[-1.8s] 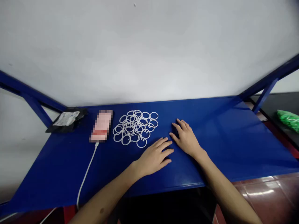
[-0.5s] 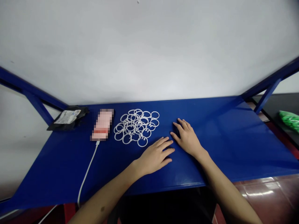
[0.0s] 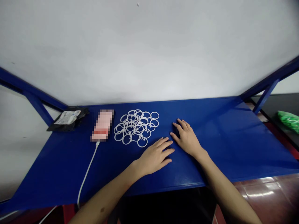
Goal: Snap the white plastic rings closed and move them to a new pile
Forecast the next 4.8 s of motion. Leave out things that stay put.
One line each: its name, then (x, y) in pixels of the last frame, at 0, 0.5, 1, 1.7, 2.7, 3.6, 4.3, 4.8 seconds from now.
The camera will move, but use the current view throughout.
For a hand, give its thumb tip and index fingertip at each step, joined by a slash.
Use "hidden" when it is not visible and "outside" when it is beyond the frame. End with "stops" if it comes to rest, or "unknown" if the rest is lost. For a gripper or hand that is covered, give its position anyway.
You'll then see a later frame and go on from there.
white plastic ring: hidden hidden hidden (140, 127) (165, 142) (181, 127) stops
white plastic ring: hidden hidden hidden hidden hidden hidden (160, 132) (167, 139)
left hand: (172, 160)/(175, 150) (172, 160)/(175, 151) (137, 125)/(135, 122) (141, 127)/(144, 122) (162, 135)/(162, 134) (141, 122)/(140, 119) (154, 131)/(158, 130) (161, 136)/(163, 132)
right hand: (172, 132)/(173, 123) (172, 132)/(173, 123) (172, 133)/(173, 123) (170, 132)/(168, 125) (167, 138)/(164, 136) (183, 123)/(179, 121) (166, 137)/(164, 127) (168, 134)/(166, 132)

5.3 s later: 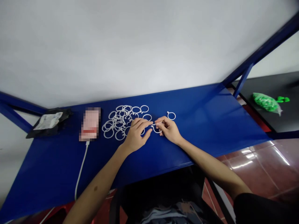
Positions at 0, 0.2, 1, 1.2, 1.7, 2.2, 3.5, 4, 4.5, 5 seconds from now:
white plastic ring: (157, 128) (157, 131) (176, 122) (174, 118) (177, 119) stops
white plastic ring: hidden hidden (147, 118) (147, 118) (147, 118) (157, 123) (171, 115) stops
white plastic ring: hidden hidden hidden hidden hidden hidden (137, 117) (151, 121) (156, 127) (156, 131)
left hand: (151, 128)/(154, 123) (152, 127)/(152, 128) (136, 131)/(134, 126) (130, 141)/(129, 137) (126, 149)/(127, 146) (154, 121)/(156, 116) (142, 126)/(142, 117) (152, 126)/(157, 121) (156, 125)/(155, 122) (154, 124)/(151, 124)
right hand: (156, 123)/(155, 122) (155, 126)/(155, 126) (177, 118)/(175, 118) (174, 114)/(174, 114) (150, 122)/(147, 120) (158, 120)/(155, 121) (172, 109)/(168, 109) (155, 122)/(153, 121) (155, 124)/(153, 124) (157, 129)/(153, 130)

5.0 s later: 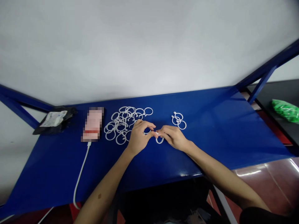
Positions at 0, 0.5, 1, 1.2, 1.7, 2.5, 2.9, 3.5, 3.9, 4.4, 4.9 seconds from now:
white plastic ring: (159, 138) (177, 118) (178, 120) (178, 120) (178, 120) hidden hidden hidden hidden hidden hidden
white plastic ring: (148, 111) (148, 111) (157, 127) (159, 133) (159, 137) (177, 118) hidden hidden hidden hidden hidden
white plastic ring: hidden hidden hidden hidden hidden (139, 111) (141, 114) (156, 131) (157, 138) (173, 117) (172, 116)
left hand: (158, 129)/(154, 129) (152, 124)/(153, 120) (156, 128)/(159, 128) (155, 128)/(158, 126) (155, 128)/(155, 132) (142, 118)/(142, 114) (143, 120)/(142, 120) (153, 127)/(154, 130) (157, 131)/(154, 129) (142, 123)/(140, 118) (139, 123)/(140, 120)
right hand: (160, 135)/(156, 136) (177, 112)/(174, 111) (161, 130)/(157, 125) (160, 129)/(159, 126) (160, 136)/(159, 137) (178, 112)/(175, 110) (166, 121)/(163, 118) (158, 132)/(153, 127) (159, 134)/(157, 135) (175, 113)/(174, 114) (178, 111)/(179, 111)

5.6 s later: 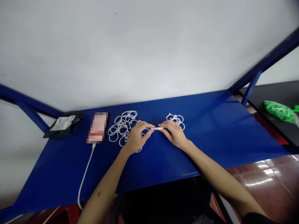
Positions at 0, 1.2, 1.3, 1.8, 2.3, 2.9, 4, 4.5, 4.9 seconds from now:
white plastic ring: (158, 129) (156, 132) (157, 133) (157, 138) (176, 118) (175, 120) (175, 120) hidden hidden
white plastic ring: hidden hidden hidden hidden hidden (146, 128) (156, 135) (176, 117) (175, 118)
left hand: (153, 129)/(155, 128) (152, 128)/(151, 129) (153, 130)/(151, 130) (155, 130)/(154, 132) (136, 126)/(135, 126) (146, 127)/(148, 129) (152, 128)/(151, 128) (133, 120)/(133, 118) (146, 125)/(147, 126)
right hand: (161, 130)/(157, 125) (158, 133)/(155, 130) (158, 132)/(156, 129) (159, 135)/(155, 136) (178, 113)/(177, 114) (178, 111)/(178, 112) (158, 133)/(156, 134) (176, 115)/(174, 112) (177, 114)/(174, 113)

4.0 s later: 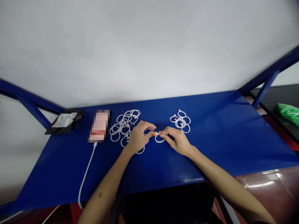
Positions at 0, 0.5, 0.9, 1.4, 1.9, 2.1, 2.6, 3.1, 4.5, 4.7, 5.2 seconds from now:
white plastic ring: (160, 138) (181, 118) (180, 119) hidden hidden hidden hidden hidden hidden hidden hidden
white plastic ring: hidden hidden (149, 126) (161, 134) (161, 139) (162, 141) (162, 138) (163, 139) (175, 119) (176, 119) hidden
left hand: (155, 129)/(155, 129) (136, 120)/(135, 117) (150, 126)/(150, 127) (159, 132)/(161, 132) (159, 133)/(158, 133) (160, 134)/(159, 136) (159, 133)/(159, 135) (160, 136)/(158, 137) (148, 128)/(148, 130) (144, 125)/(147, 126) (145, 126)/(147, 126)
right hand: (162, 136)/(160, 136) (181, 116)/(179, 113) (182, 115)/(179, 114) (163, 134)/(158, 128) (162, 135)/(161, 136) (163, 137)/(160, 139) (163, 134)/(159, 133) (162, 134)/(160, 134) (175, 120)/(173, 115) (157, 139)/(152, 135) (153, 137)/(151, 137)

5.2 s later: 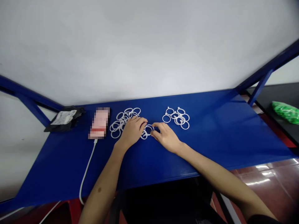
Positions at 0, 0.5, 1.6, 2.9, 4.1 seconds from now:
white plastic ring: (149, 129) (154, 126) (157, 129) (161, 128) (162, 130)
left hand: (145, 123)/(147, 123) (145, 125)/(150, 125) (153, 127)/(154, 127) (156, 129)/(158, 126) (156, 129)/(154, 126)
right hand: (153, 133)/(151, 134) (157, 131)/(156, 132) (156, 133)/(154, 124) (164, 125)/(161, 119) (164, 128)/(159, 127)

